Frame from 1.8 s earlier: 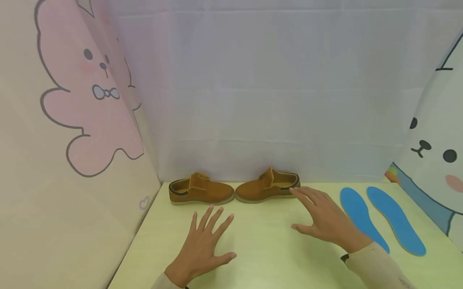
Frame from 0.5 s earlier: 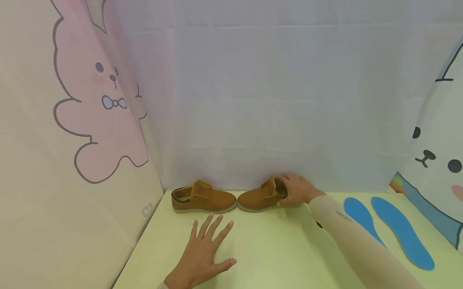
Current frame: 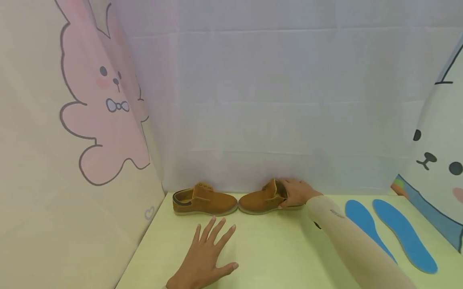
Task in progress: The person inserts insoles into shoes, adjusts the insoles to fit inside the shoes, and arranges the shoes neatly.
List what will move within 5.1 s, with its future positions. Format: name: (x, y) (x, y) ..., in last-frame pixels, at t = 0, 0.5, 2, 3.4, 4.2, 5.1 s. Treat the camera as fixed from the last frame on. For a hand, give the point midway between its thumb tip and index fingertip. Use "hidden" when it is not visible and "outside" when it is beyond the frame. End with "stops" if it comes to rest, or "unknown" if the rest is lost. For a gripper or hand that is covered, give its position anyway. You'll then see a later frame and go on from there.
brown suede shoe: (271, 200) (271, 200) (274, 219) (268, 227) stops
left hand: (236, 245) (236, 245) (239, 245) (257, 241) (283, 224) (264, 216)
right hand: (278, 192) (277, 194) (282, 215) (275, 222) (287, 218) (285, 217)

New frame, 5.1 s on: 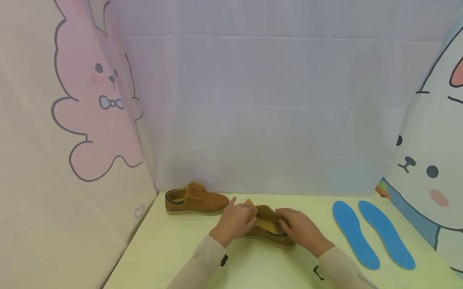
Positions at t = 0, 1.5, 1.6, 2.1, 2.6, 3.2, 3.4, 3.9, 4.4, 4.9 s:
left hand: (255, 215) (251, 221) (251, 219) (255, 218) (258, 219) (257, 223) stops
right hand: (276, 216) (270, 219) (270, 218) (262, 214) (262, 212) (262, 208) (262, 208) (263, 210) stops

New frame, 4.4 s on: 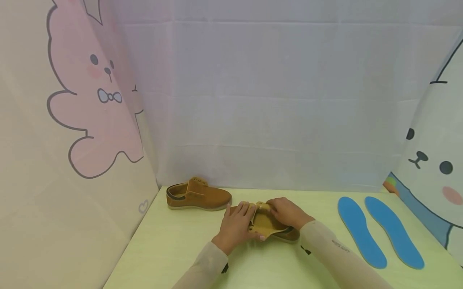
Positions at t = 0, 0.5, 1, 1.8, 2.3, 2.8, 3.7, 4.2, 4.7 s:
right hand: (267, 208) (267, 209) (268, 199) (277, 193) (307, 180) (338, 178) (374, 197) (380, 215) (382, 221)

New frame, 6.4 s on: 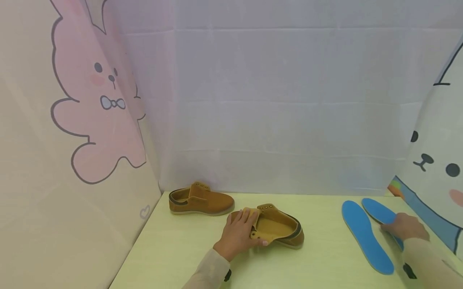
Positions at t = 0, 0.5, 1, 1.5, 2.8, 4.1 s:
blue insole: (395, 230) (397, 231) (399, 231) (389, 220) (362, 200) (324, 196)
right hand: (390, 227) (392, 228) (394, 227) (386, 216) (357, 195) (319, 194)

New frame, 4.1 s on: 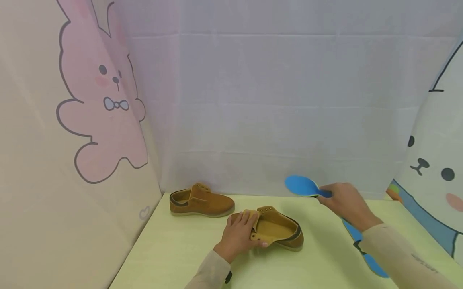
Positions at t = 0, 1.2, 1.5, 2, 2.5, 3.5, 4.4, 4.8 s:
blue insole: (327, 194) (302, 215) (299, 220) (293, 222) (287, 221) (277, 222) (270, 223) (268, 224)
right hand: (318, 195) (294, 219) (295, 226) (294, 226) (285, 224) (276, 225) (269, 226) (267, 226)

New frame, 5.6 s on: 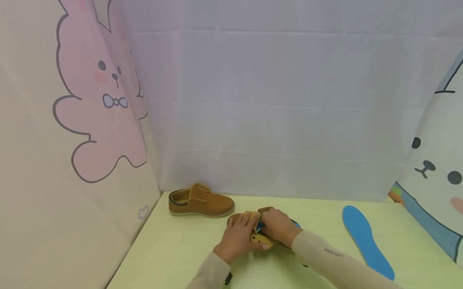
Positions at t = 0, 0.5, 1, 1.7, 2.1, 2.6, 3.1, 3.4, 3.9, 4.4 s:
right hand: (259, 226) (258, 225) (262, 227) (262, 228) (260, 227) (263, 231) (263, 233) (266, 233) (267, 237) (269, 236)

